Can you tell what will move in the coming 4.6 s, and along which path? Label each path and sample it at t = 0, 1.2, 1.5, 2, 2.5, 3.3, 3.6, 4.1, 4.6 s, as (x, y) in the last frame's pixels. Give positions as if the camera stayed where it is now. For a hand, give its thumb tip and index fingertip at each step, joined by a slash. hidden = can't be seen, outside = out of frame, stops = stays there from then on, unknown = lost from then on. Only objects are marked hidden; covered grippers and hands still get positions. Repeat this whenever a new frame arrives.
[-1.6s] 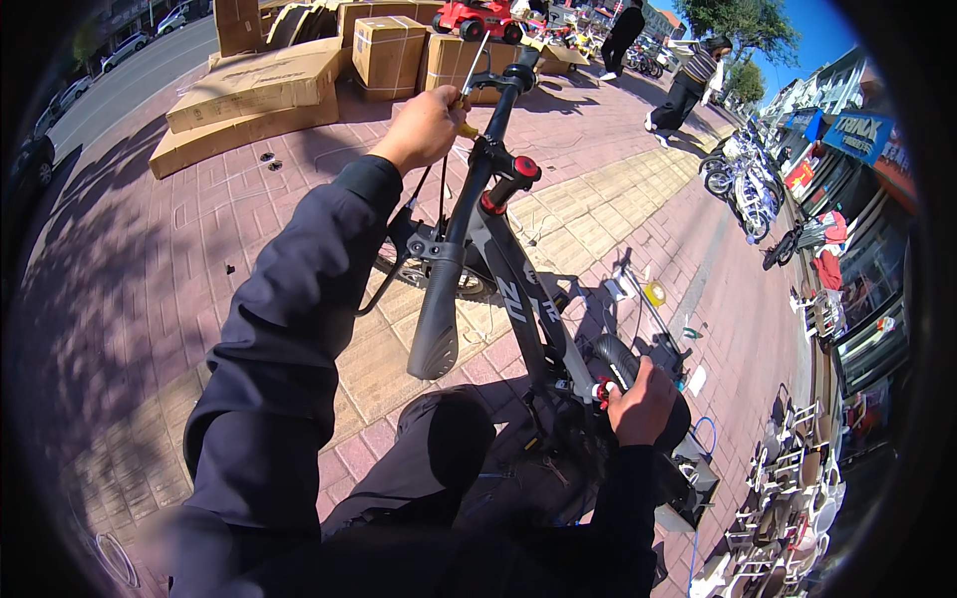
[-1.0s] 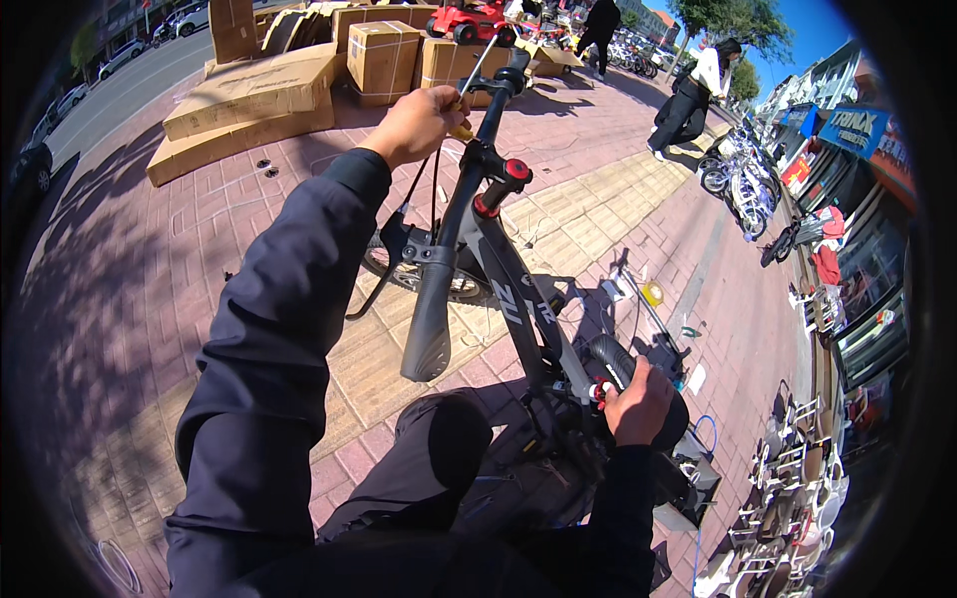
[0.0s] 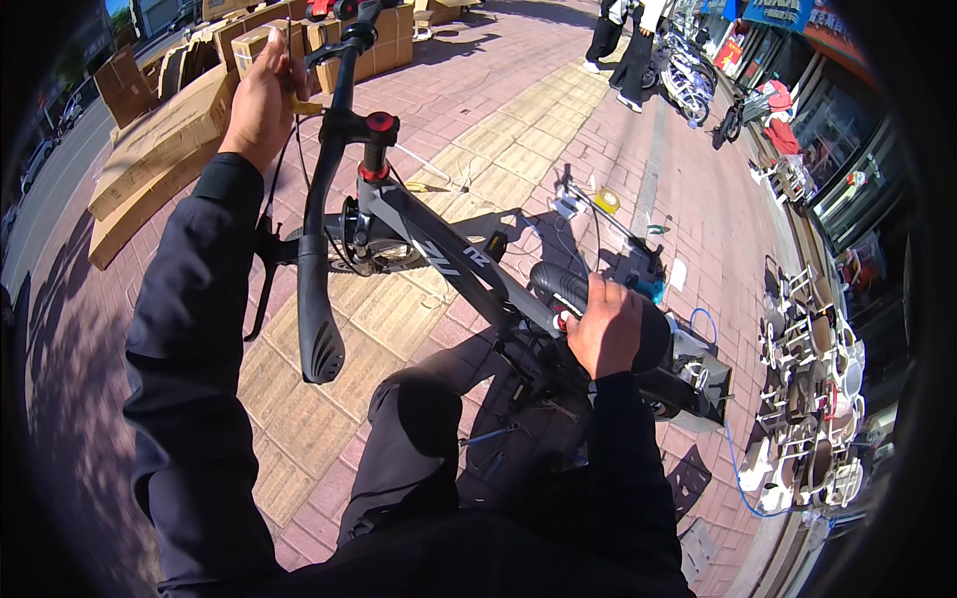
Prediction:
small gray bicycle: (481, 281) (481, 281) (480, 280) (487, 284) (505, 299) (517, 299) (536, 313) (534, 318) (518, 305)
yellow-handled T wrench: (293, 90) (290, 106) (290, 107) (268, 107) (487, 364) (507, 439) (499, 412) stops
left hand: (273, 34)/(300, 65) (266, 67)/(269, 112) (278, 50)/(280, 86) (268, 42)/(265, 77) (463, 341)/(418, 395) (510, 278)/(522, 263) (519, 250)/(546, 240) (518, 244)/(542, 240) (514, 234)/(524, 226)
right hand: (574, 316)/(595, 279) (570, 317)/(592, 277) (567, 314)/(591, 275) (564, 313)/(586, 277) (541, 351)/(562, 312) (506, 450)/(514, 440) (560, 411)/(564, 406) (696, 411)/(692, 413) (659, 416)/(651, 414)

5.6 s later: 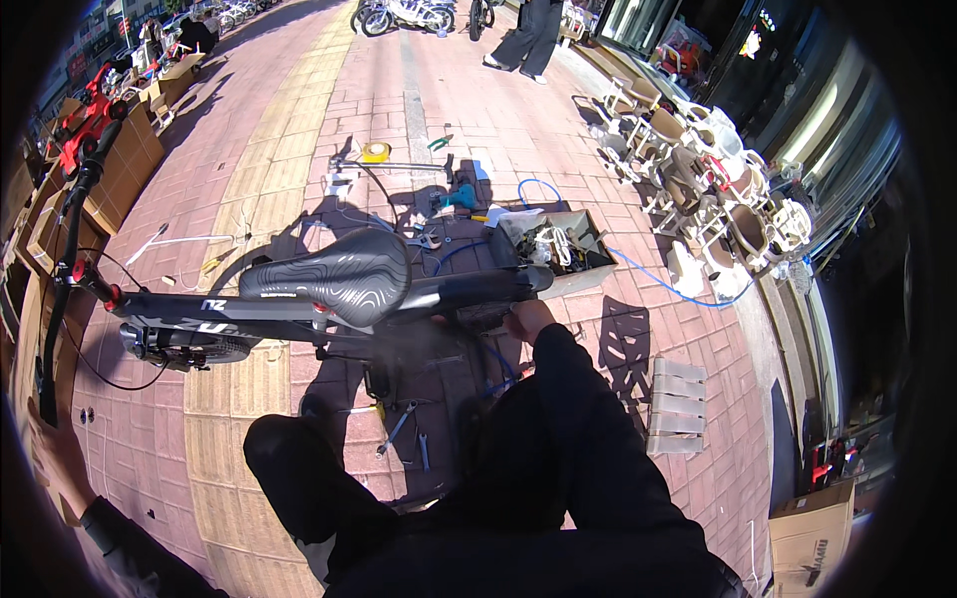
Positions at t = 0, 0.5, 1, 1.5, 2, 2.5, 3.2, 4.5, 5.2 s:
small gray bicycle: (307, 317) (303, 318) (299, 330) (289, 333) (293, 338) (299, 329) (278, 334) (278, 320) (306, 324)
right hand: (512, 304)/(508, 306) (495, 311)/(494, 317) (476, 341)/(488, 341) (488, 309)/(495, 302) (385, 432)/(375, 409) (398, 429)/(393, 418) (354, 329)/(347, 295) (336, 295)/(343, 234) (372, 335)/(359, 281)

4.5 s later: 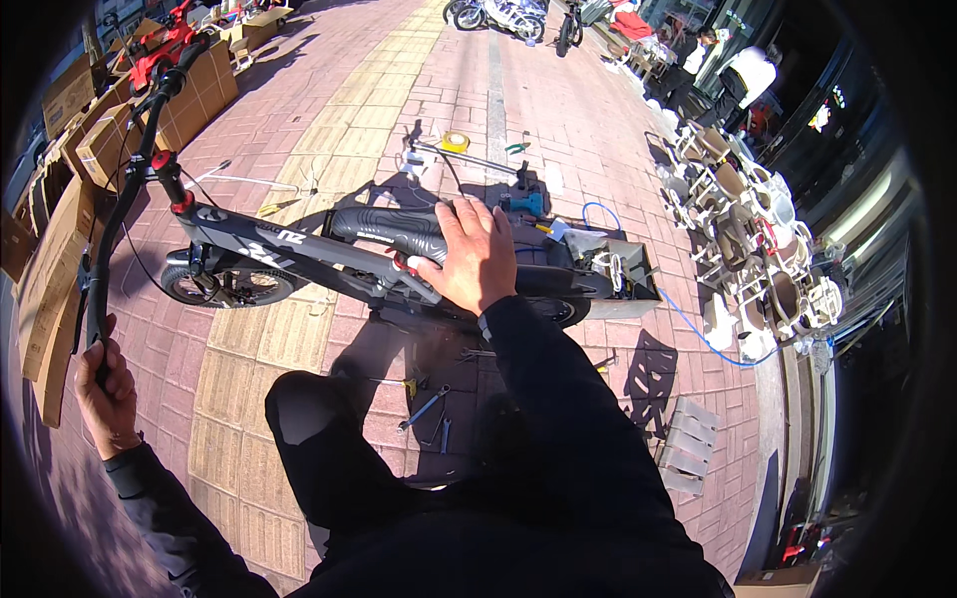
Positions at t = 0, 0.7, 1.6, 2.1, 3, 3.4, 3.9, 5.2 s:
small gray bicycle: (366, 269) (383, 281) (383, 261) (379, 260) (381, 262) (382, 259) (382, 260) (387, 283)
left hand: (91, 343)/(107, 317) (281, 284)/(289, 279) (326, 234)/(332, 234) (328, 235)/(334, 233) (329, 242)/(334, 241) (329, 238)/(333, 236) (329, 238)/(331, 238) (333, 242)/(345, 232)
right hand: (423, 261)/(446, 206) (446, 307)/(452, 253) (580, 351)/(601, 306) (560, 372)/(569, 349) (565, 382)/(565, 371) (573, 391)/(577, 377) (578, 399)/(588, 379) (587, 291)/(572, 296)

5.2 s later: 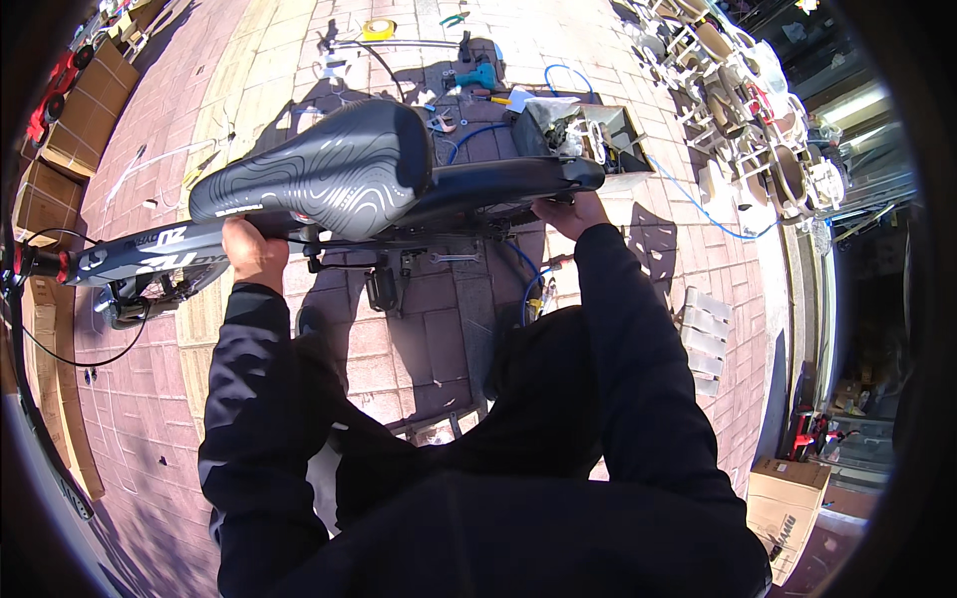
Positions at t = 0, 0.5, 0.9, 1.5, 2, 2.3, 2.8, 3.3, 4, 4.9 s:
small gray bicycle: (314, 224) (307, 223) (299, 267) (282, 316) (281, 320) (282, 328) (286, 338) (276, 329) (273, 280) (266, 263)
left hand: (240, 201)/(251, 182) (221, 192)/(234, 179) (185, 224)/(207, 210) (173, 325)/(194, 328) (188, 336)/(203, 337) (192, 341)/(209, 344) (198, 354)/(211, 359) (204, 336)/(215, 341) (388, 321)/(371, 318) (265, 333)/(254, 334)
right hand: (566, 173)/(549, 181) (556, 184)/(545, 180) (593, 190)/(581, 202) (544, 230)/(560, 256) (554, 230)/(550, 231) (516, 225)/(509, 221) (391, 265)/(394, 265) (351, 227)/(369, 223) (328, 226)/(330, 189) (372, 172)/(363, 149)

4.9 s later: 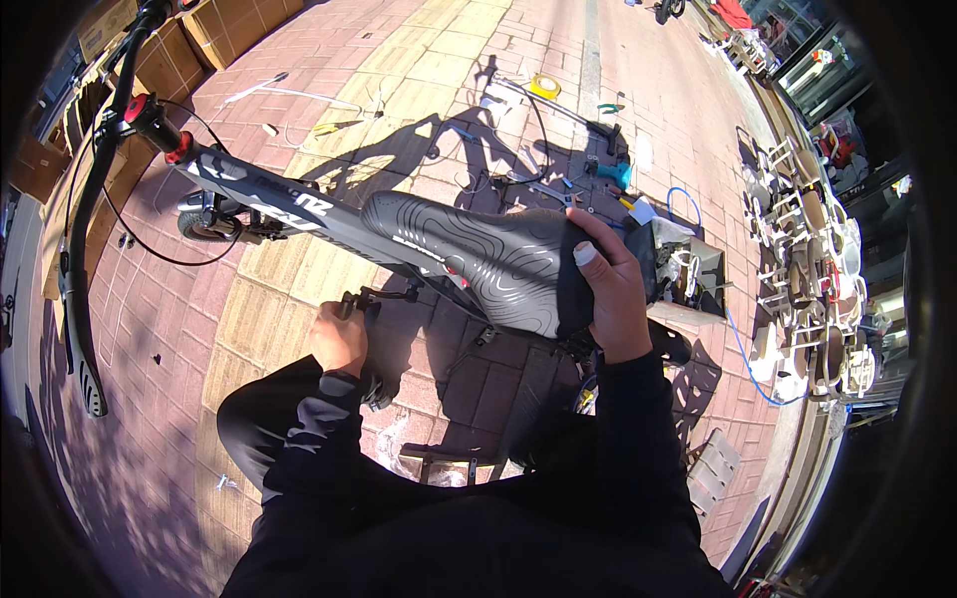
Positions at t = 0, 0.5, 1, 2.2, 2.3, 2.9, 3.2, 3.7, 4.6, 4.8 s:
small gray bicycle: (411, 257) (414, 261) (420, 262) (421, 257) (423, 258) (426, 255) (428, 255) (425, 253) (475, 290) (469, 280)
left hand: (354, 312)/(341, 307) (479, 384)/(463, 355) (426, 209)/(450, 218) (433, 242)/(440, 251) (396, 269)/(434, 230) (323, 546)/(403, 456) (321, 542)/(401, 449) (280, 400)/(343, 244) (466, 182)/(430, 166) (434, 170)/(410, 154)
right hand: (581, 245)/(567, 216) (575, 227)/(562, 205) (605, 330)/(598, 324) (661, 344)/(653, 353) (661, 343)/(652, 352) (658, 338)/(651, 349) (659, 339)/(651, 350) (657, 339)/(649, 350) (624, 423)/(615, 428) (558, 456)/(553, 466)

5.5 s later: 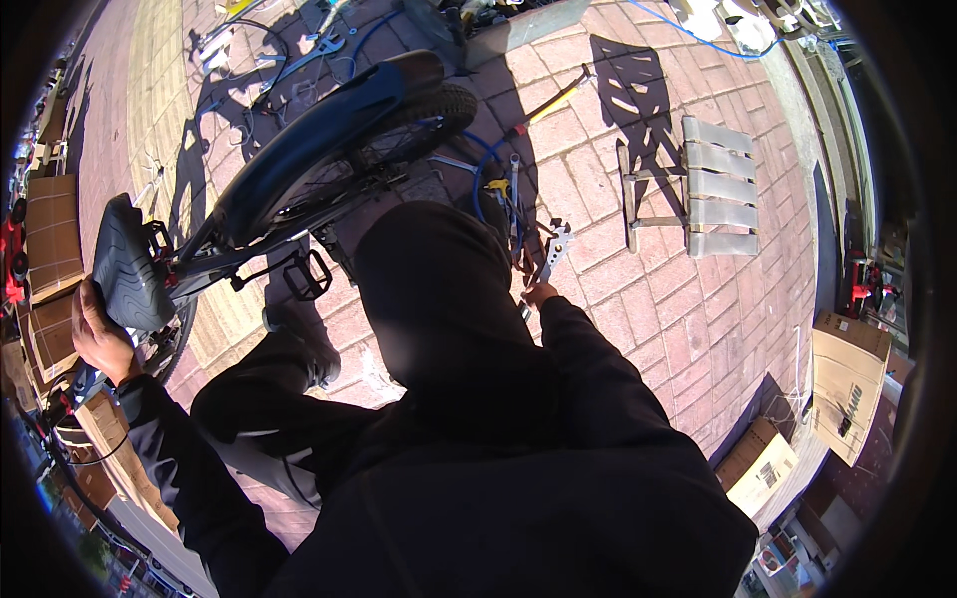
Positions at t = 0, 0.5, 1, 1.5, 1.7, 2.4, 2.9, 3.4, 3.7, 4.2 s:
small gray bicycle: (194, 269) (192, 272) (199, 267) (200, 263) (202, 264) (209, 265) (208, 267) (215, 255) stops
flat silver multi-size wrench: (549, 263) (537, 249) (547, 220) (506, 192) (510, 190) (570, 237) (561, 299) (540, 297) (545, 276) (546, 220)
left hand: (84, 292)/(83, 279) (83, 292)/(84, 277) (87, 283)/(92, 271) (91, 278)/(97, 267) (91, 278)/(100, 267) (94, 272)/(101, 262) (93, 273)/(98, 262) (100, 272)/(106, 262) stops
right hand: (516, 295)/(524, 298) (511, 282)/(516, 286) (534, 241)/(549, 214) (485, 221)/(487, 209) (515, 215)/(513, 211) (590, 255)/(588, 252) (563, 331)/(561, 337) (545, 321)/(546, 329) (547, 299)/(550, 308) (549, 241)/(544, 258)

